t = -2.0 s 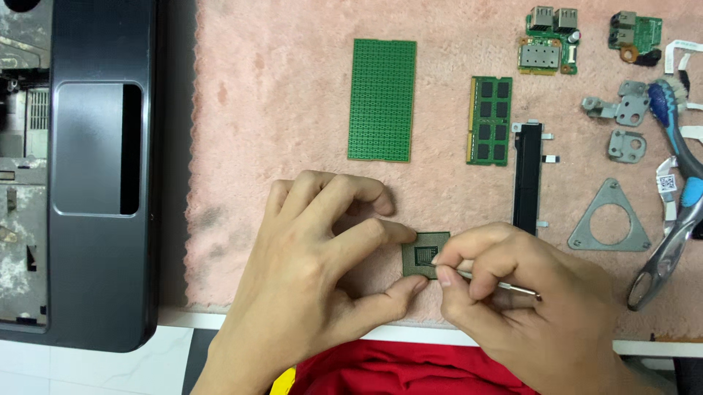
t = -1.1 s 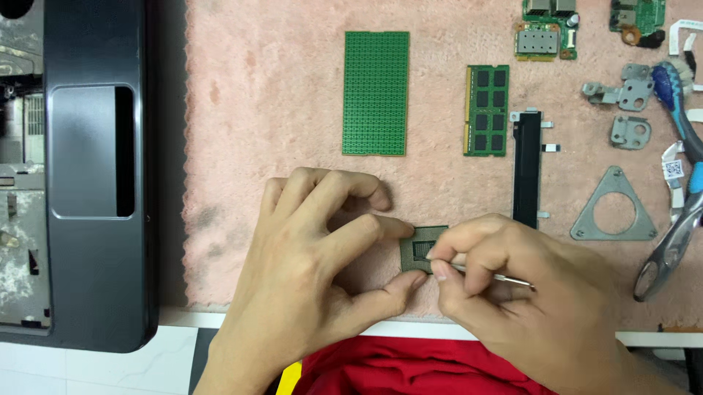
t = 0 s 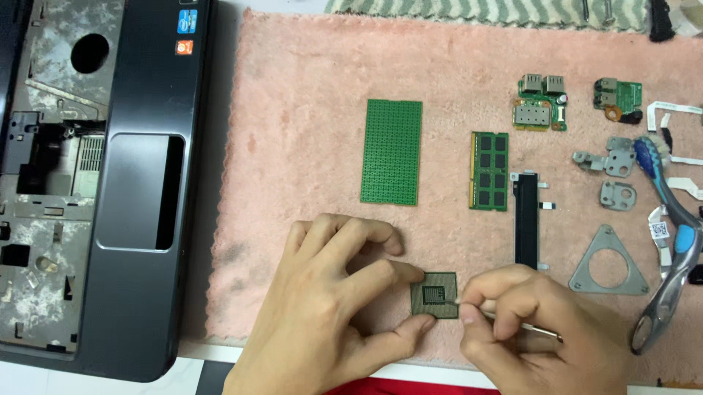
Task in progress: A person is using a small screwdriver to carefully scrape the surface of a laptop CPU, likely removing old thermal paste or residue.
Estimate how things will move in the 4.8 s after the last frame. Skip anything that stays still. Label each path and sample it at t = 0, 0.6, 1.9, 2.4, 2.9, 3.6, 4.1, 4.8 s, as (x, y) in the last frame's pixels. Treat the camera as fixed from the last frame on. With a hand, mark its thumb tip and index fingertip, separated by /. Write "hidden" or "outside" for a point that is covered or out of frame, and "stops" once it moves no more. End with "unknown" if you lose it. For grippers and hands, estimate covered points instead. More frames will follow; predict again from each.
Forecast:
small silver screwdriver: (503, 318) (497, 323) (493, 318) (488, 317) (488, 317) (493, 316) (497, 316) (500, 319)
right hand: (459, 306)/(503, 341) (458, 306)/(499, 338) (447, 306)/(487, 330) (447, 305)/(485, 327) (448, 309)/(487, 331) (454, 308)/(491, 329) (457, 308)/(499, 330) (458, 306)/(502, 332)

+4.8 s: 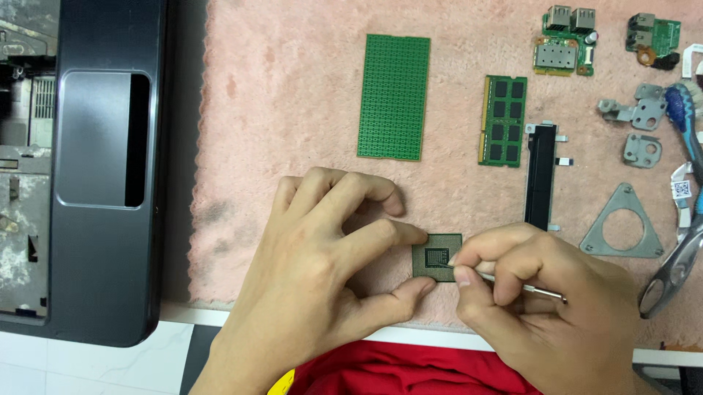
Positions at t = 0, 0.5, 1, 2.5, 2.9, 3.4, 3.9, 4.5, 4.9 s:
right hand: (460, 269)/(508, 296) (457, 269)/(505, 295) (457, 270)/(503, 298) (453, 271)/(498, 300) (458, 267)/(504, 303) (456, 269)/(505, 303) (458, 272)/(509, 311) (471, 274)/(521, 308) (464, 276)/(515, 310)

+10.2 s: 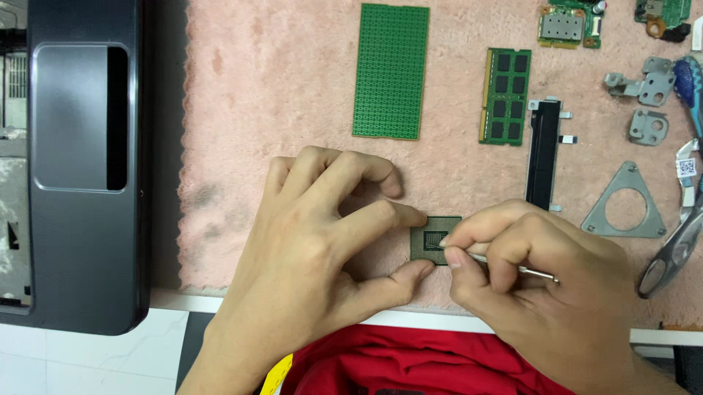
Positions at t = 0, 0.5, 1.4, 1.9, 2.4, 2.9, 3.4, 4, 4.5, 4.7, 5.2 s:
small silver screwdriver: (499, 263) (498, 263) (508, 265) (505, 265) (508, 264) (505, 265) (511, 265) (515, 265) (500, 264) (512, 265) (517, 265)
right hand: (451, 254)/(507, 290) (453, 252)/(508, 289) (458, 255)/(511, 288) (455, 255)/(509, 288) (459, 253)/(513, 289) (460, 253)/(512, 287) (460, 252)/(516, 288) (462, 251)/(521, 287) (455, 253)/(510, 286) (460, 250)/(514, 287) (464, 250)/(520, 286)

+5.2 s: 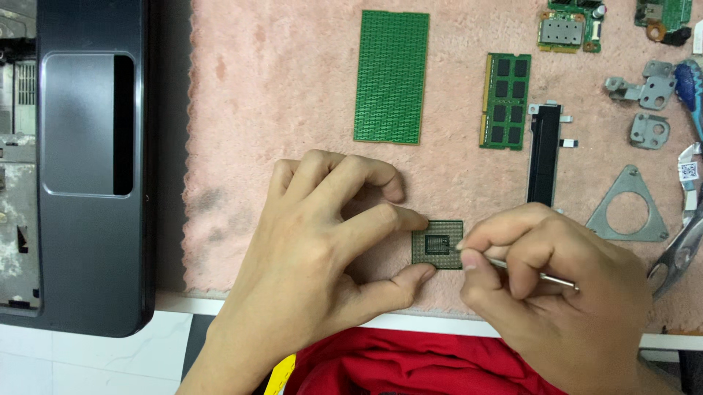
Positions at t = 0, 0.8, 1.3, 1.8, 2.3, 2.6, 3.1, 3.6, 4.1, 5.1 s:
small silver screwdriver: (518, 269) (524, 270) (525, 266) (524, 264) (519, 265) (522, 264) (517, 263) (516, 264) (506, 262) (517, 262)

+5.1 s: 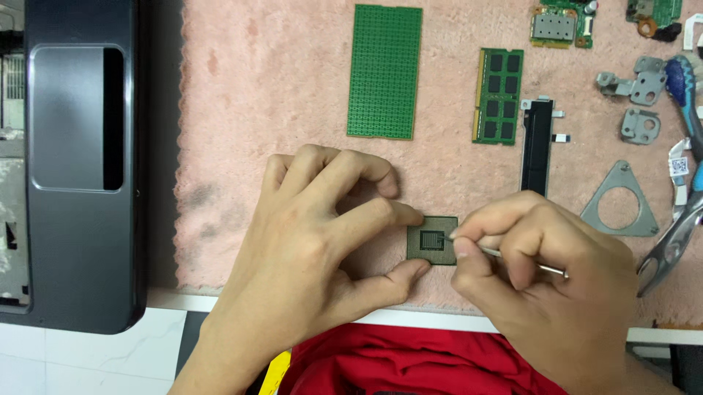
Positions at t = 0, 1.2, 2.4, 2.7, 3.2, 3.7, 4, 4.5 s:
small silver screwdriver: (510, 257) (495, 255) (515, 254) stops
right hand: (461, 246)/(521, 287) (453, 243)/(514, 285) (460, 242)/(527, 285) (468, 242)/(536, 284) stops

